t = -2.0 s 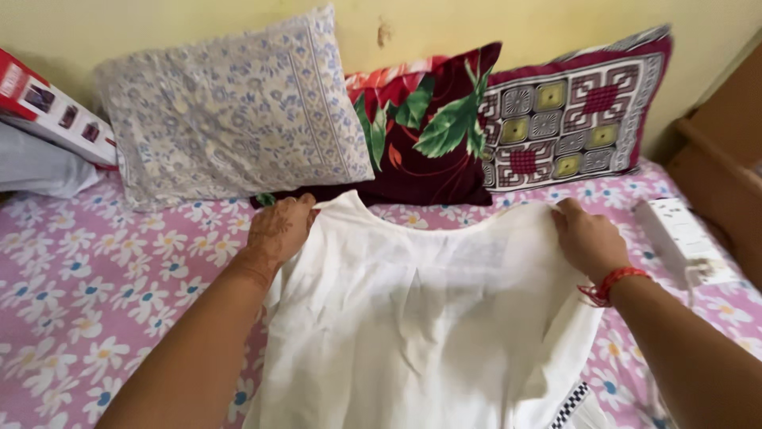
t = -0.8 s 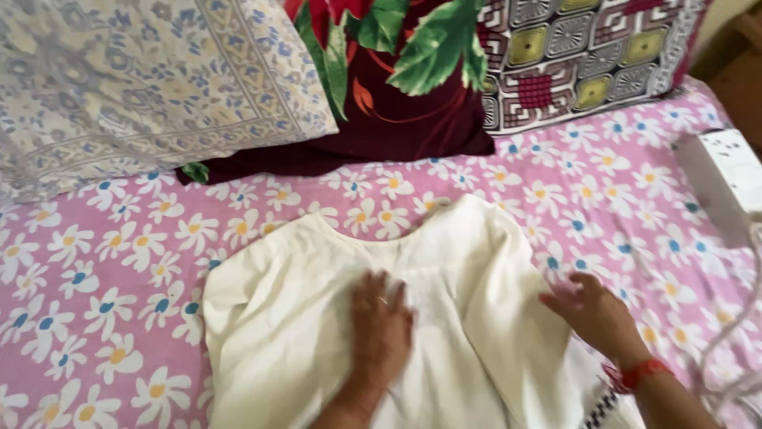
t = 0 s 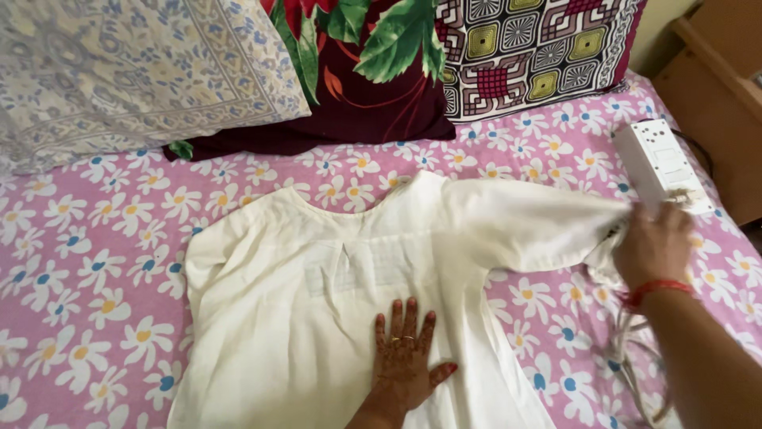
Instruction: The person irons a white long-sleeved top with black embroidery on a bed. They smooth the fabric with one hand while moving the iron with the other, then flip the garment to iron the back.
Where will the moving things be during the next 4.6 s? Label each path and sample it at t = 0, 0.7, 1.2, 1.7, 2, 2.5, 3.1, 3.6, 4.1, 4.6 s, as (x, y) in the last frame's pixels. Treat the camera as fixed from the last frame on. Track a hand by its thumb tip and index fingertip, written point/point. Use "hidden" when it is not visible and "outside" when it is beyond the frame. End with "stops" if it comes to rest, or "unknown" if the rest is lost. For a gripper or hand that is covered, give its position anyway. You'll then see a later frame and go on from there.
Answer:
white long-sleeved top with black embroidery: (363, 328) (342, 334) (356, 317) (348, 302) (362, 298) (343, 298) (315, 279) (336, 271) (334, 263) (337, 273)
left hand: (454, 365)/(429, 312) (268, 321)/(273, 303) (202, 341)/(190, 332) (194, 321)/(189, 318) (190, 296)/(186, 297) (180, 301)/(185, 286) (131, 234)/(122, 220) (198, 213)/(214, 203) (250, 231)/(255, 227) (250, 200)/(247, 174)
right hand: (628, 236)/(628, 216) (340, 311)/(346, 284) (277, 342)/(272, 281) (272, 330)/(265, 274) (274, 331)/(273, 282) (275, 299)/(285, 256) (284, 216)/(291, 211) (257, 191)/(258, 186) (256, 189)/(252, 169) (286, 212)/(289, 187)

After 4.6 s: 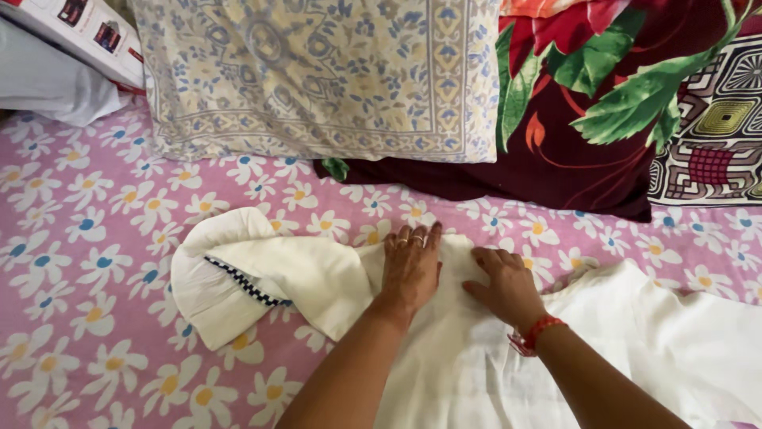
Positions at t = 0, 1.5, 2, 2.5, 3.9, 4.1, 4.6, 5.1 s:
white long-sleeved top with black embroidery: (524, 369) (524, 369) (524, 378) (518, 373) (495, 407) (486, 400) (486, 423) outside
left hand: (432, 261)/(433, 228) (530, 349)/(516, 305) (549, 337)/(526, 291) (554, 340)/(531, 291) outside/(665, 395) outside/(672, 397) outside outside
right hand: (469, 284)/(476, 253) (551, 352)/(573, 314) (605, 263)/(612, 245) (610, 258)/(605, 234) (727, 394)/(755, 386) (744, 386)/(751, 377) outside outside

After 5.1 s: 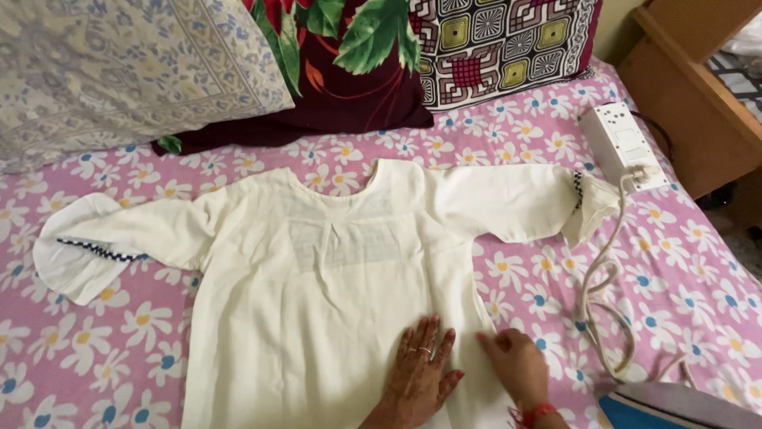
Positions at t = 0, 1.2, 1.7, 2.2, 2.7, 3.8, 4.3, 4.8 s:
white long-sleeved top with black embroidery: (339, 322) (363, 350) (363, 350) (363, 350) (373, 358) (342, 413) stops
left hand: (460, 372)/(448, 330) outside/(365, 391) outside outside outside outside outside outside
right hand: (485, 337)/(499, 339) (425, 407)/(431, 372) outside outside outside outside outside outside

